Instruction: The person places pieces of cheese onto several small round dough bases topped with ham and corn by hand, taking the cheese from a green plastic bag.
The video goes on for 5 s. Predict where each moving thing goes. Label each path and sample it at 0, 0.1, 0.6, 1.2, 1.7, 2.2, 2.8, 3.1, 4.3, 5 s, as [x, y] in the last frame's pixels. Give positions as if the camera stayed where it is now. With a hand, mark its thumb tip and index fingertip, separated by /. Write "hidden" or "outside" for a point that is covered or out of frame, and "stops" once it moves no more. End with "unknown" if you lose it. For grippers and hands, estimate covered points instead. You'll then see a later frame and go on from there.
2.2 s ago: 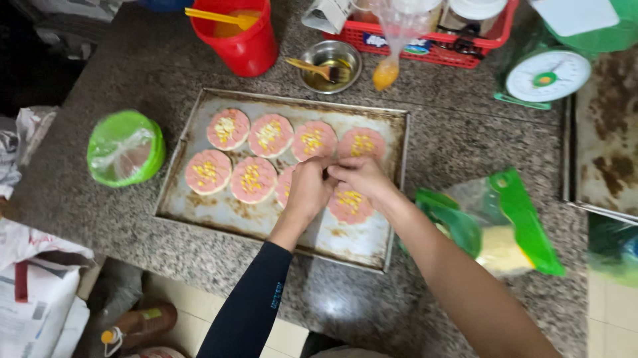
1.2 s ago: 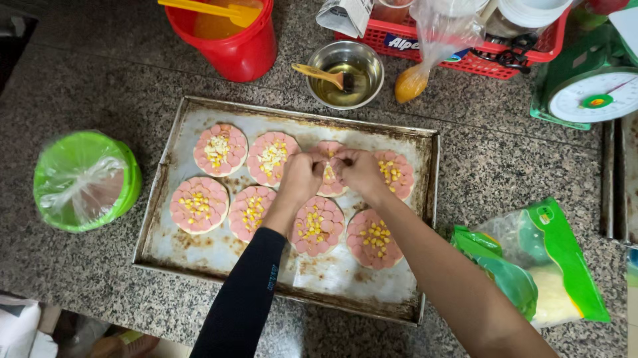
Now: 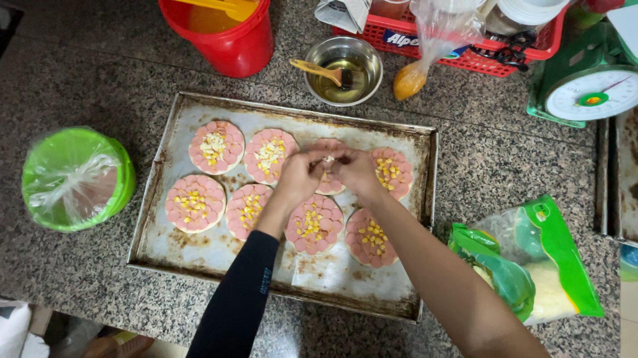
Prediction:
left hand: [323, 165]/[329, 153] [322, 164]/[327, 156] [313, 169]/[317, 168] [324, 161]/[328, 155] [318, 159]/[321, 156] [314, 159]/[318, 149] [323, 158]/[323, 153] [321, 169]/[323, 165] [304, 167]/[309, 153] [344, 181]/[354, 168]
right hand: [328, 166]/[327, 158] [328, 166]/[328, 161] [336, 158]/[334, 154] [330, 160]/[330, 163] [337, 164]/[334, 161] [337, 163]/[334, 155] [339, 160]/[337, 154] [347, 159]/[339, 154] [341, 157]/[327, 149] [420, 140]/[391, 150]

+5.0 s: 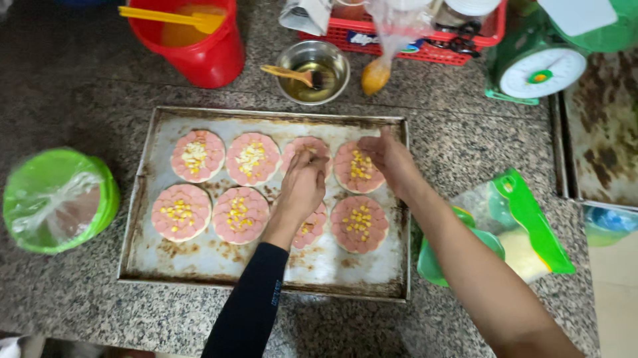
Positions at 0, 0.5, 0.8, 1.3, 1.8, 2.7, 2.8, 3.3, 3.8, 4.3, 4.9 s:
clump of shredded cheese: hidden hidden hidden hidden [474, 265] [463, 262] [461, 260] [435, 257] [451, 248] [414, 213] [361, 160]
left hand: [318, 173]/[327, 160] [359, 191]/[375, 155] [355, 183]/[368, 145] [366, 172]/[362, 173] [470, 263]/[469, 251] [459, 269]/[452, 259] [453, 266]/[446, 260] [436, 252]/[434, 254] [455, 253]/[448, 243] [425, 218]/[426, 207] [365, 162]/[368, 155]
right hand: [387, 130]/[362, 142] [408, 132]/[378, 139] [409, 134]/[383, 139] [441, 169]/[438, 175] [495, 276]/[478, 258] [474, 273]/[469, 260] [472, 271]/[469, 261] [476, 270]/[461, 248] [462, 270]/[464, 260] [417, 207]/[406, 206] [361, 160]/[355, 154]

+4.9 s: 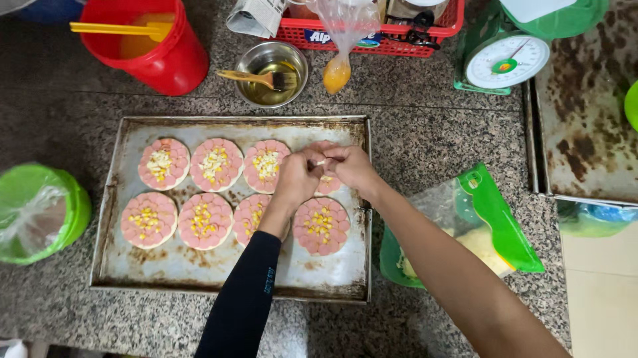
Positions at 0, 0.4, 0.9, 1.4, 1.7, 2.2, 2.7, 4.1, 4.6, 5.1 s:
left hand: [322, 167]/[325, 159] [310, 158]/[318, 155] [314, 160]/[314, 155] [316, 163]/[318, 157] [307, 154]/[314, 143] [317, 156]/[321, 153] [314, 156]/[317, 151] [320, 164]/[314, 166] [316, 148]/[316, 145] [320, 152]/[322, 149]
right hand: [325, 163]/[320, 157] [328, 159]/[327, 156] [332, 156]/[328, 155] [331, 155]/[330, 154] [334, 156]/[326, 154] [326, 156]/[327, 152] [336, 159]/[331, 151] [335, 154]/[336, 157] [332, 155]/[334, 157] [337, 162]/[338, 157]

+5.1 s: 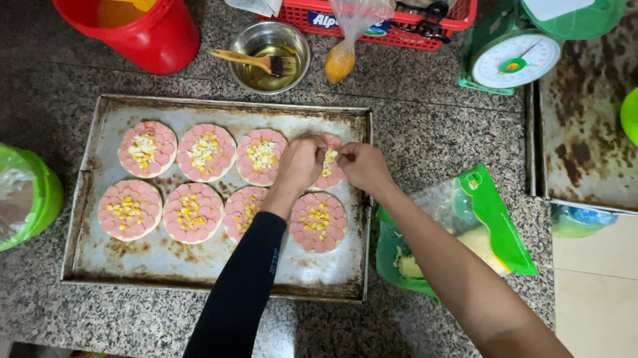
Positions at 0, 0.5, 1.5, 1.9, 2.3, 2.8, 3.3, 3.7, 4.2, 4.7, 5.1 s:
left hand: [323, 148]/[325, 145] [321, 149]/[322, 144] [307, 154]/[310, 151] [314, 210]/[317, 203] [316, 251]/[315, 223] [330, 254]/[327, 223] [310, 254]/[309, 221] [312, 251]/[312, 231] [318, 230]/[318, 227] [389, 297]/[388, 283] [415, 288]/[418, 277]
right hand: [338, 159]/[339, 153] [330, 153]/[332, 149] [346, 161]/[339, 161] [339, 198]/[332, 197] [357, 200]/[330, 209] [344, 224]/[335, 219] [335, 210]/[330, 222] [327, 227]/[333, 225] [331, 226]/[334, 222] [422, 290]/[425, 246] [480, 292]/[464, 277]

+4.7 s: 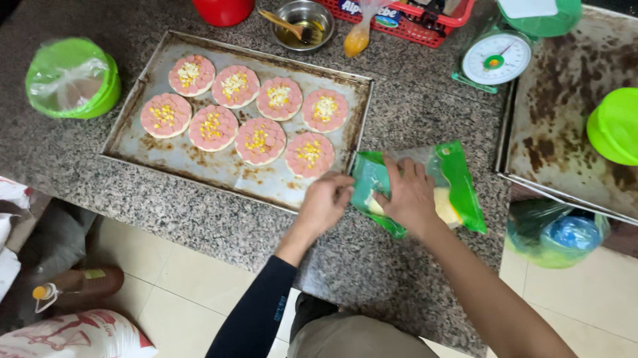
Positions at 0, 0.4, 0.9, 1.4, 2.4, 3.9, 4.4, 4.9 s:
green and clear plastic cheese bag: [417, 189] [424, 192] [428, 196] [424, 198] [422, 191] stops
clump of shredded cheese: hidden [397, 208] [391, 203] [373, 198] [311, 152] [315, 154] [315, 154] [310, 154]
left hand: [349, 191]/[351, 183] [378, 215]/[383, 209] [390, 209]/[391, 202] [379, 202]/[377, 195] [309, 155]/[321, 141] [299, 139]/[310, 134] [305, 138]/[314, 133] [303, 143]/[300, 145]
right hand: [378, 197]/[386, 156] [428, 212]/[416, 194] [398, 219]/[399, 203] [400, 218]/[404, 209] [314, 150]/[312, 148] [325, 155]/[325, 149] [325, 151]/[322, 148] [309, 147]/[313, 146]

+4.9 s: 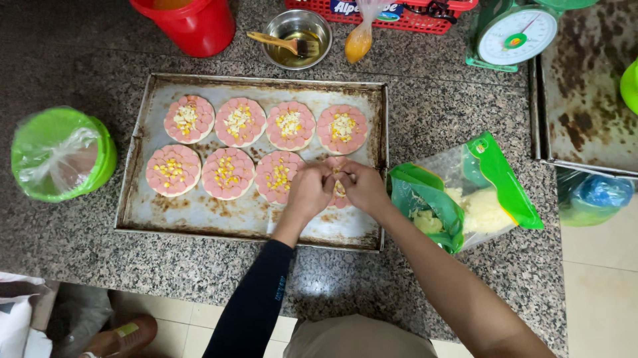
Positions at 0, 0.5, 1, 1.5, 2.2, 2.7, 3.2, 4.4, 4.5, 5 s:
left hand: [333, 176]/[329, 178] [326, 181]/[332, 174] [331, 183]/[337, 177] [337, 179]/[339, 176] [339, 177]/[342, 169] [333, 181]/[329, 186] [338, 184]/[330, 189] [319, 173]/[323, 166] [315, 172]/[319, 167] [262, 175]/[264, 167]
right hand: [337, 175]/[340, 173] [343, 177]/[343, 169] [353, 176]/[347, 169] [348, 174]/[345, 166] [347, 172]/[344, 172] [345, 180]/[347, 176] [344, 178]/[347, 179] [366, 160]/[360, 160] [368, 157]/[360, 159] [302, 163]/[290, 162]

